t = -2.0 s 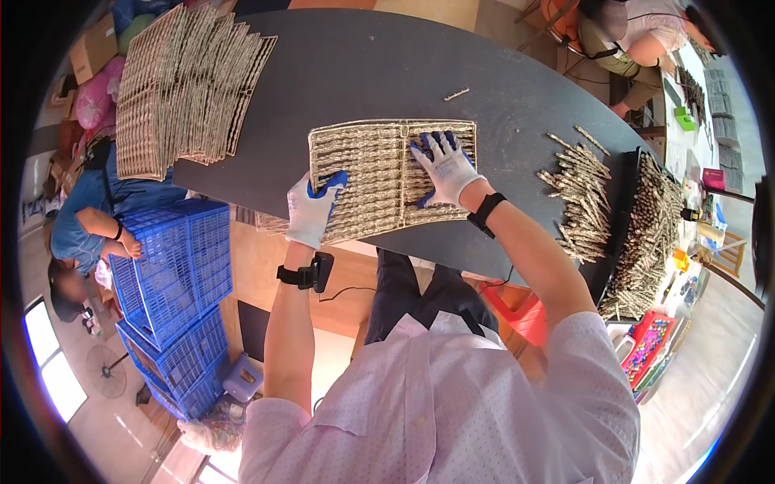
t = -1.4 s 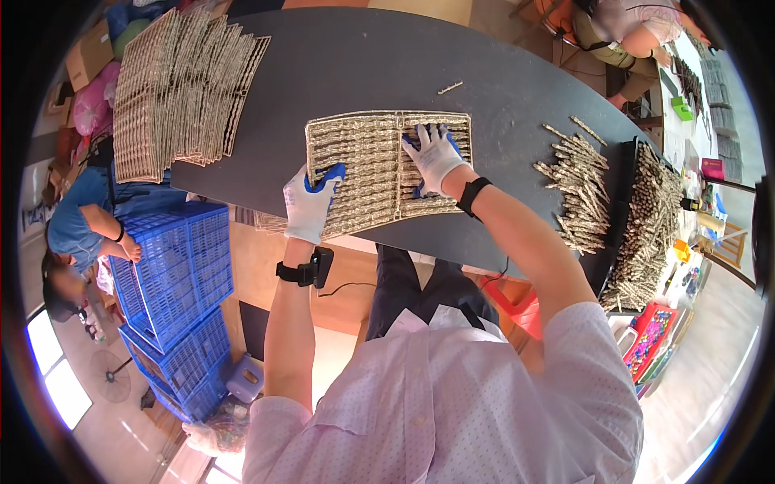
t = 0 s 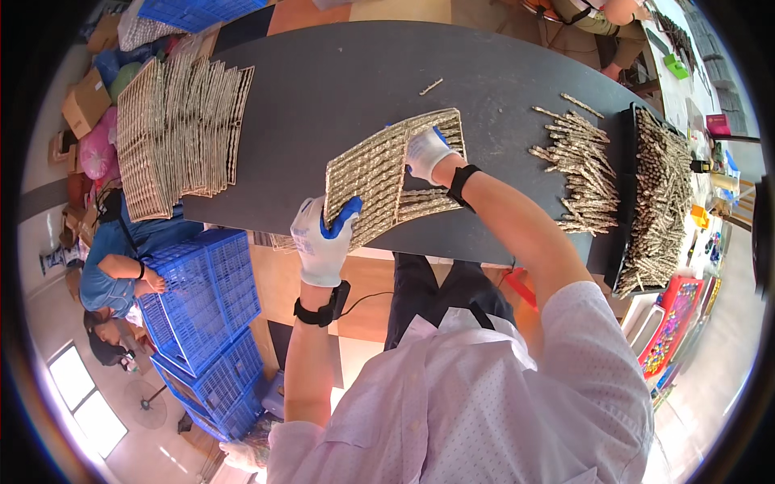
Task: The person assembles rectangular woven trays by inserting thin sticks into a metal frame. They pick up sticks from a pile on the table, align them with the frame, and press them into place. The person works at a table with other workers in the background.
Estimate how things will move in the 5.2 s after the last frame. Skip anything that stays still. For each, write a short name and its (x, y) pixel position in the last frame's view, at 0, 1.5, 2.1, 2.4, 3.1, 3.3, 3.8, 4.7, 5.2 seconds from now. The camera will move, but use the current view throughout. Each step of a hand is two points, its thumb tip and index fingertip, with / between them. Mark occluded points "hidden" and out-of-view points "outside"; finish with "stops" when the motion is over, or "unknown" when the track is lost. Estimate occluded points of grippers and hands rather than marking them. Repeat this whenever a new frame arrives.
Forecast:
rectangular woven frame: (392, 177) (454, 184) (465, 176) (474, 210) (503, 187) (483, 192) (422, 202) (436, 204) (459, 185)
bunch of thin twisted sticks: (424, 152) (445, 127) (442, 139) (451, 134) (431, 147) (409, 140) (482, 141) (537, 212) (537, 212)
left hand: (353, 212)/(341, 200) (426, 231)/(417, 208) (431, 219)/(434, 179) (452, 284)/(449, 242) (473, 233)/(477, 192) (439, 230)/(431, 198) (354, 211)/(350, 193) (366, 219)/(360, 189) (361, 199)/(356, 165)
right hand: (415, 167)/(420, 158) (400, 142)/(391, 110) (378, 144)/(368, 121) (385, 148)/(379, 109) (361, 148)/(353, 122) (369, 149)/(359, 124) (426, 145)/(406, 112) (439, 197)/(442, 181) (445, 231)/(441, 203)

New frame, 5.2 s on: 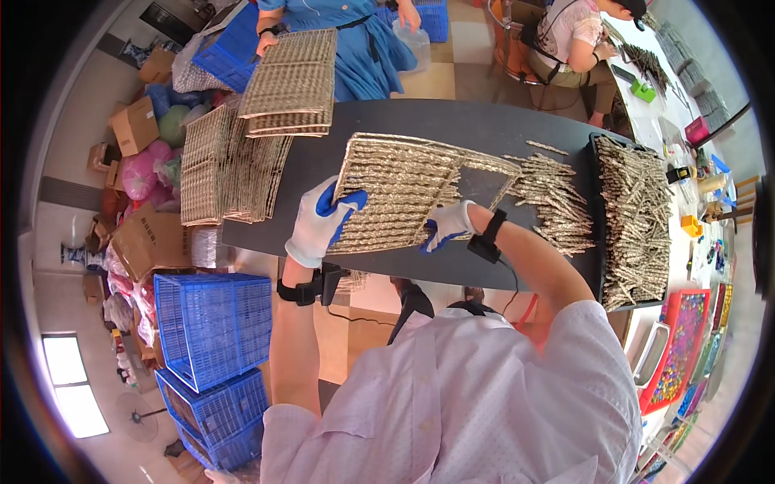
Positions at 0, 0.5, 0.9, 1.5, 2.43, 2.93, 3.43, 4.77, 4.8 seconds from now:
rectangular woven frame: (418, 194) (408, 180) (407, 185) (378, 188) (321, 245) (331, 206) (359, 203) (341, 205) (341, 206)
bunch of thin twisted sticks: (446, 184) (446, 184) (446, 184) (446, 184) (428, 181) (416, 184) stops
left hand: (354, 199)/(354, 181) (336, 181)/(339, 171) (330, 183)/(336, 173) (307, 199)/(312, 191) (263, 274)/(266, 264) (274, 248)/(277, 238) (304, 249)/(301, 236) (290, 262)/(282, 245) (289, 263)/(282, 246)
right hand: (427, 252)/(428, 235) (442, 237)/(437, 208) (442, 240)/(432, 216) (446, 197)/(450, 174) (428, 163)/(431, 143) (422, 136)/(415, 137) (388, 123)/(375, 117) (387, 126)/(370, 133) (388, 127)/(370, 134)

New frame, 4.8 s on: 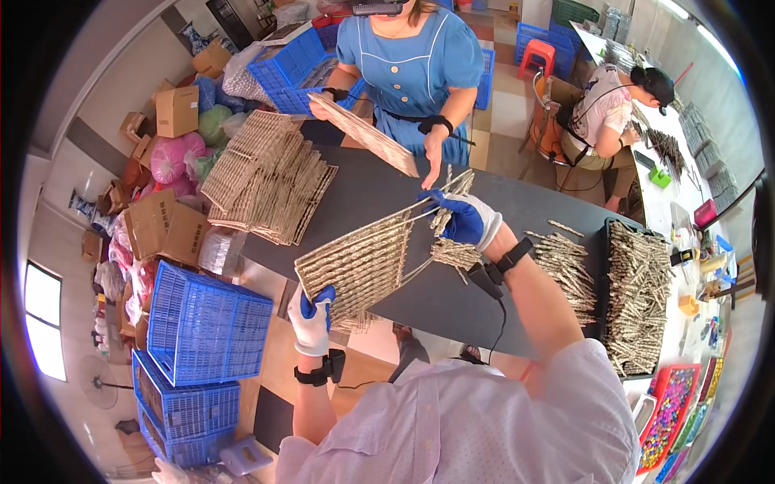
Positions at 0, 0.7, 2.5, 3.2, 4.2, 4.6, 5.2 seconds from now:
rectangular woven frame: (383, 252) (304, 295) (321, 304) (357, 300) (358, 315) (358, 315) (362, 324)
bunch of thin twisted sticks: (455, 247) (455, 247) (455, 247) (466, 218) (463, 207) (465, 201) (526, 191)
left hand: (322, 292)/(319, 275) (250, 334)/(240, 316) (267, 332)/(259, 318) (302, 314)/(304, 307) (301, 329)/(304, 323) (301, 327)/(305, 322) (305, 336)/(310, 332)
right hand: (442, 191)/(423, 193) (465, 293)/(464, 301) (445, 268)/(442, 267) (451, 276)/(449, 233) (474, 255)/(458, 213) (475, 242)/(458, 206) (538, 222)/(522, 187)

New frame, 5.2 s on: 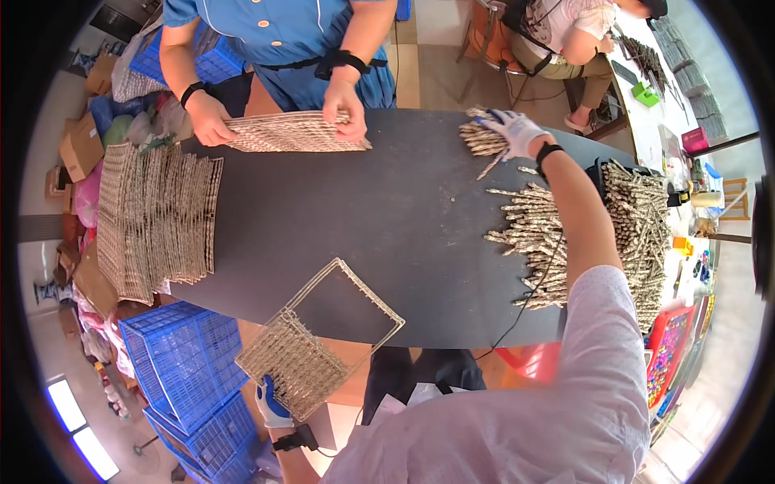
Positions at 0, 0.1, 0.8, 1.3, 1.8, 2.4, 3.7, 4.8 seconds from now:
rectangular woven frame: (318, 339) (320, 340) (328, 321) (264, 315) (277, 292) (348, 272) (368, 291) (365, 288)
bunch of thin twisted sticks: (489, 136) (510, 136) (543, 173) hidden hidden hidden hidden hidden
left hand: (265, 378)/(269, 367) (267, 380)/(270, 369) (271, 364)/(270, 350) (234, 332)/(224, 304) (301, 288)/(296, 266) (349, 293)/(327, 259) (389, 283)/(353, 264) (377, 277)/(353, 265)
right hand: (505, 162)/(478, 119) (526, 163)/(502, 119) (557, 200)/(543, 162) (325, 287)/(287, 204) (345, 288)/(323, 269) (441, 277)/(433, 257) (418, 253)/(423, 249) (399, 229)/(415, 229)

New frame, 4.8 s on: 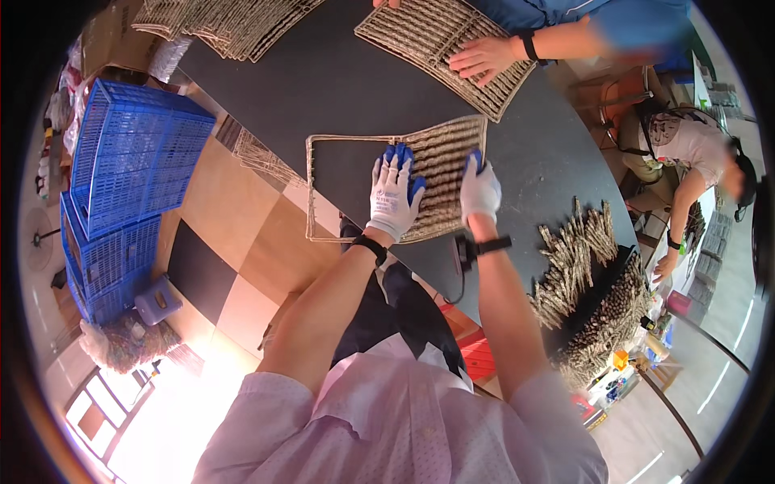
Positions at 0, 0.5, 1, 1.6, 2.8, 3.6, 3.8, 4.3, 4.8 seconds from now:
bunch of thin twisted sticks: (441, 177) (435, 209) (448, 194) (442, 193) (440, 195) stops
left hand: (419, 184)/(407, 156) (418, 176)/(408, 154) (422, 178)/(417, 156) (413, 177)/(394, 170) (410, 174)/(393, 162) (405, 206)/(391, 181) stops
right hand: (473, 160)/(477, 170) (458, 228)/(469, 230) (428, 191)/(436, 160) (422, 186)/(432, 159) (420, 188)/(434, 159) (419, 181)/(429, 160) (420, 181)/(429, 160) (418, 180)/(430, 158) (415, 204)/(428, 168)

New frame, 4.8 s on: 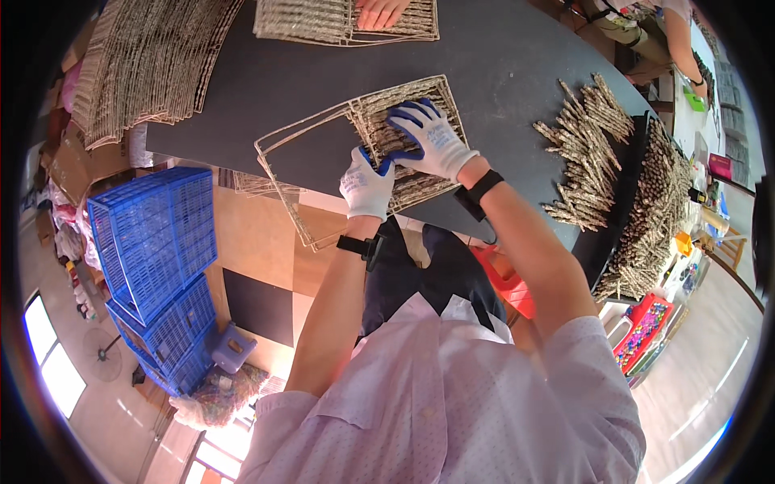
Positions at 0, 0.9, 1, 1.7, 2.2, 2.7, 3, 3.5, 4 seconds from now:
rectangular woven frame: (367, 157) (363, 157) (364, 157) (364, 151) (369, 148) (385, 162) (358, 133) (405, 171) (355, 156)
bunch of thin twisted sticks: (412, 139) (411, 136) (413, 135) (410, 121) (400, 111) (400, 84) (401, 97) (378, 107) (400, 76)
left hand: (391, 161)/(364, 152) (394, 157)/(366, 144) (394, 157)/(367, 144) (401, 151)/(374, 132) (407, 154)/(390, 132) (411, 170)/(401, 148) (390, 141)/(371, 119) (433, 173)/(425, 150) (393, 170)/(379, 149)
right hand: (396, 157)/(392, 119) (419, 162)/(391, 110) (418, 162)/(390, 108) (410, 142)/(393, 101) (410, 137)/(399, 106) (405, 99)/(405, 71) (403, 112)/(400, 85) (390, 118)/(374, 87) (400, 86)/(407, 74)

